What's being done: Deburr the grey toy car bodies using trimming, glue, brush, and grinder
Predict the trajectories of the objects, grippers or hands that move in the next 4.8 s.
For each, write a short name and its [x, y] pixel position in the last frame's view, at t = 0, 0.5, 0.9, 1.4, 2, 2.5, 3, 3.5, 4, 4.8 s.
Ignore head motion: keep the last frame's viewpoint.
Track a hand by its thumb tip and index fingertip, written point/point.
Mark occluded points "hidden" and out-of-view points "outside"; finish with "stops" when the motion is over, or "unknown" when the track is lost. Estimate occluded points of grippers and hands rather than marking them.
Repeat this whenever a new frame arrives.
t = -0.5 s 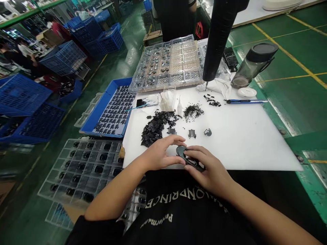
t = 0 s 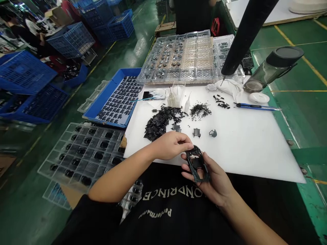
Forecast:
grey toy car body: [197, 165] [198, 163] [204, 163] [199, 157] [199, 158] [198, 158] [199, 160] [198, 160] [187, 152] [192, 151]
black electric rotary tool: [246, 31] [246, 31] outside [192, 66] [200, 96] [204, 100] [209, 107] [209, 110] [214, 73] [211, 78]
left hand: [193, 146]/[192, 151] [202, 131]/[201, 130] outside [252, 97]/[232, 79] [226, 119]/[225, 99] [225, 129]/[230, 106] [243, 141]/[234, 105] [249, 139]/[235, 118] [242, 77]/[223, 69] [232, 79]/[220, 73]
right hand: [199, 153]/[189, 151] [202, 147]/[193, 149] [211, 149]/[204, 150] [204, 142]/[197, 143] [205, 143]/[198, 142] [206, 143]/[199, 142] [205, 143]/[200, 144] [205, 143]/[200, 144] [187, 155]/[187, 153] [203, 126]/[203, 124]

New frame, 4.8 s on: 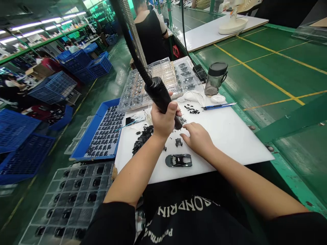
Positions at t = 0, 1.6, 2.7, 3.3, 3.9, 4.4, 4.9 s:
grey toy car body: [179, 161] [179, 161] [180, 159] [177, 170] [175, 176] [172, 176] [177, 174]
black electric rotary tool: [163, 101] [152, 104] [164, 69] stops
left hand: [174, 100]/[171, 95] [163, 104]/[164, 97] [166, 122]/[160, 106] [172, 161]/[170, 152] [163, 172]/[168, 167] [169, 178]/[165, 166] [158, 179]/[161, 156]
right hand: [182, 135]/[182, 132] [178, 133]/[181, 135] [179, 164]/[179, 152] [181, 161]/[173, 173] [182, 178]/[173, 182] [179, 175]/[172, 183] [174, 183]/[171, 173]

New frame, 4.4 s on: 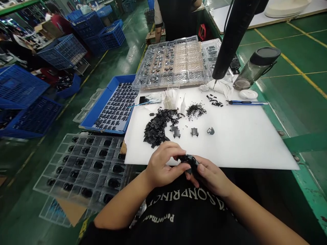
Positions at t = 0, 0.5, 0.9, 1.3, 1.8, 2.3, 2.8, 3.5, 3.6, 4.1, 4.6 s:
left hand: [187, 164]/[186, 152] [178, 164]/[180, 142] [186, 178]/[188, 154] [186, 178]/[189, 153] [178, 162]/[186, 152] [178, 163]/[184, 151] [186, 156]/[185, 150] [189, 153]/[188, 147] [189, 153]/[188, 147] [188, 153]/[186, 142] [183, 149]/[182, 139]
right hand: [197, 164]/[186, 171] [191, 171]/[187, 160] [190, 174]/[189, 152] [190, 174]/[190, 153] [190, 172]/[189, 151] [190, 172]/[188, 151] [193, 161]/[184, 165] [197, 155]/[186, 168] [197, 155]/[187, 169] [198, 152]/[184, 164] [198, 151]/[181, 162]

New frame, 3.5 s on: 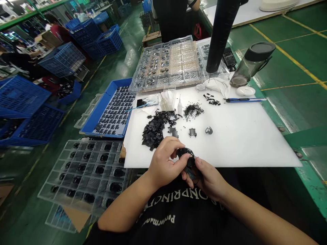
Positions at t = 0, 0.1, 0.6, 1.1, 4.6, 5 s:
grey toy car body: hidden hidden hidden hidden [109, 188] [200, 166]
left hand: [187, 155]/[185, 148] [186, 154]/[185, 148] [185, 154]/[184, 143] [180, 150]/[180, 140] [104, 186]/[109, 179] [190, 174]/[199, 162]
right hand: [195, 156]/[185, 170] [195, 156]/[185, 171] [196, 153]/[182, 166] [196, 152]/[179, 164] [182, 160]/[176, 150] [203, 168]/[191, 163]

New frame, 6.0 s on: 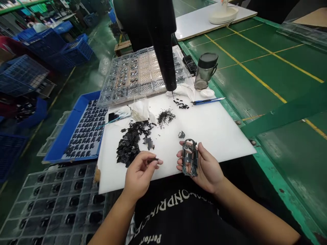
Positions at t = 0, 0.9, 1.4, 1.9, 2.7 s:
grey toy car body: [190, 158] [175, 160] [177, 160] [180, 161] [173, 161]
small grey plastic panel: [153, 160] [140, 171] [142, 172] [143, 175] hidden
left hand: [155, 160]/[155, 155] [136, 175]/[136, 173] [139, 177]/[139, 174] [139, 180]/[139, 177] [170, 180]/[177, 172]
right hand: [197, 143]/[182, 144] [182, 144]/[167, 145] [183, 143]/[167, 144] [186, 143]/[166, 146] [181, 146]/[166, 148]

